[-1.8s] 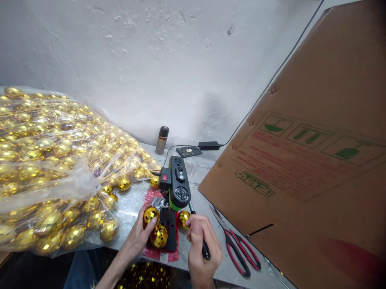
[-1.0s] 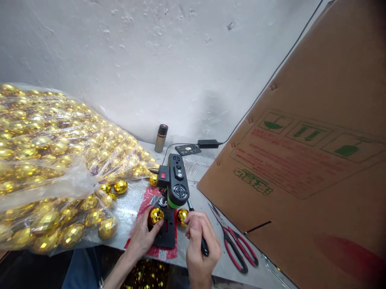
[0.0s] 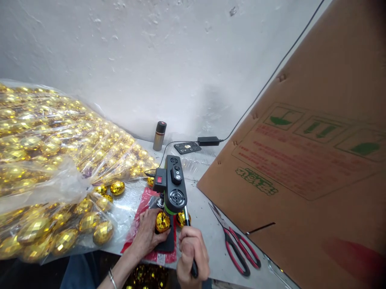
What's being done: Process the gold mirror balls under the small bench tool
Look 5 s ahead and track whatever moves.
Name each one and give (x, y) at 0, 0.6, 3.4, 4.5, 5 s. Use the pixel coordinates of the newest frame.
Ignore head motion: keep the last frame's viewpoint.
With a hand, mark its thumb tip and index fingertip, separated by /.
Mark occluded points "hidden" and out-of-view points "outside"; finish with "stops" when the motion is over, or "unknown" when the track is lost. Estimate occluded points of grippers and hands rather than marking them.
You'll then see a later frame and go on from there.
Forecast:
gold mirror ball: (183, 219) (183, 219) (150, 249) (161, 222) (162, 222)
black drill press lever: (191, 253) (191, 255) (197, 236) (197, 236) (192, 251)
left hand: (164, 229)/(163, 214) (164, 228)/(163, 215) (153, 256)/(150, 232) (163, 228)/(163, 212) (163, 230)/(163, 215)
right hand: (188, 239)/(177, 250) (187, 243)/(176, 251) (163, 246)/(154, 238) (190, 246)/(204, 221) (187, 247)/(175, 246)

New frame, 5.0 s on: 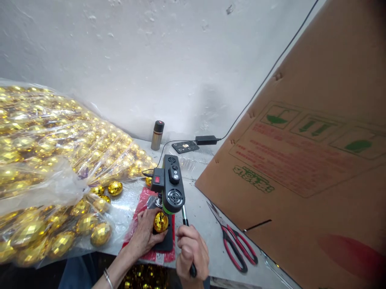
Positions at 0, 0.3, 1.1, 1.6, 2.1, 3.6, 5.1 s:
gold mirror ball: (115, 188) (115, 188) (115, 188) (115, 188) (115, 188) (153, 218) (160, 222)
black drill press lever: (190, 250) (189, 252) (188, 251) (188, 251) (186, 251) (198, 237) (189, 250)
left hand: (161, 230)/(161, 215) (162, 230)/(162, 214) (161, 230)/(163, 213) (162, 231)/(162, 213) (162, 230)/(162, 212) (157, 219)/(153, 207) (161, 230)/(161, 214)
right hand: (185, 247)/(173, 246) (186, 246)/(174, 250) (186, 246)/(173, 249) (186, 247)/(174, 252) (185, 243)/(174, 250) (194, 221)/(183, 239) (188, 244)/(175, 252)

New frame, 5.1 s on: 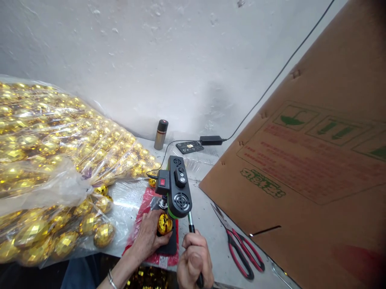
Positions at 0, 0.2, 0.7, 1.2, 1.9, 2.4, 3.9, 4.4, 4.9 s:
gold mirror ball: (104, 204) (104, 204) (104, 204) (104, 204) (104, 204) (103, 205) (164, 223) stops
black drill press lever: (196, 257) (196, 257) (196, 257) (183, 252) (201, 249) (200, 249) (204, 251) (196, 256) (196, 255)
clear plastic bag of gold balls: (59, 163) (59, 163) (59, 163) (59, 163) (59, 163) (59, 163) (89, 187) (58, 165) (58, 165)
left hand: (164, 232)/(165, 215) (165, 232)/(165, 215) (165, 233)/(166, 215) (166, 232)/(166, 216) (136, 241)/(137, 225) (109, 206)/(108, 201) (167, 229)/(164, 213) (165, 232)/(165, 217) (165, 232)/(165, 217)
right hand: (195, 251)/(181, 259) (194, 253)/(181, 260) (192, 253)/(180, 258) (182, 252)/(172, 254) (196, 239)/(186, 259) (195, 237)/(184, 255) (200, 236)/(188, 255) (196, 248)/(182, 259) (192, 250)/(180, 258)

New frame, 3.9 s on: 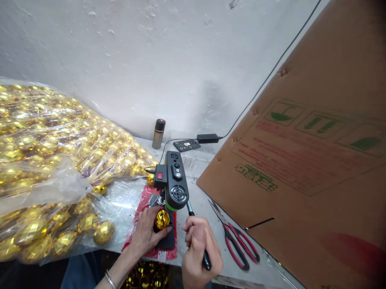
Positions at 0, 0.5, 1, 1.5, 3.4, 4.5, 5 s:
black drill press lever: (200, 241) (192, 246) (192, 246) (192, 246) (199, 234) stops
clear plastic bag of gold balls: (87, 185) (57, 163) (57, 163) (57, 163) outside (27, 154) (52, 157)
left hand: (165, 225)/(163, 209) (164, 228)/(164, 213) (164, 228)/(164, 213) (164, 228)/(165, 212) (80, 236)/(53, 229) (91, 190)/(86, 184) (128, 209)/(134, 201)
right hand: (195, 226)/(183, 244) (192, 239)/(179, 250) (189, 241)/(177, 249) (189, 242)/(178, 250) (101, 217)/(108, 199) (72, 205)/(80, 178) unknown

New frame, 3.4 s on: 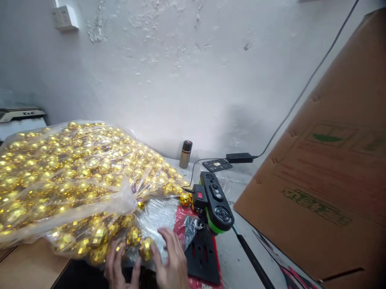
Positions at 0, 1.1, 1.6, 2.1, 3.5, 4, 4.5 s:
gold mirror ball: hidden (179, 224) (179, 224) (177, 225) (193, 244) (199, 247) (200, 248)
black drill press lever: (253, 261) (253, 261) (253, 261) (253, 261) (253, 261) (253, 261) (249, 281)
clear plastic bag of gold balls: (87, 185) (101, 173) (114, 175) stops
left hand: (127, 250)/(111, 237) (134, 206)/(130, 200) (169, 229)/(173, 221) (183, 227)/(177, 214) (197, 250)/(188, 232) (201, 257)/(198, 236) (204, 259)/(200, 239)
right hand: (148, 232)/(153, 216) (123, 218)/(129, 194) unknown

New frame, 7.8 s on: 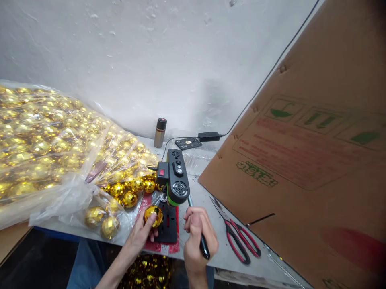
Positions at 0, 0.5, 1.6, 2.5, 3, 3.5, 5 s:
gold mirror ball: (153, 216) (163, 214) (165, 215) (165, 216) (165, 215) (158, 255) hidden
gold mirror ball: (129, 199) (129, 199) (129, 199) (129, 199) (129, 199) (129, 199) (165, 215)
black drill press lever: (200, 233) (201, 233) (194, 239) (192, 239) (181, 233) (199, 231) (199, 235)
left hand: (154, 210)/(154, 207) (165, 220)/(161, 204) (167, 224)/(166, 208) (167, 223)/(166, 207) (169, 222)/(167, 207) (150, 236)/(152, 214) (167, 224)/(165, 207)
right hand: (194, 215)/(182, 228) (194, 215)/(183, 226) (190, 227)/(178, 233) (191, 226)/(179, 234) (182, 230)/(173, 235) (194, 211)/(184, 228) (194, 217)/(182, 231)

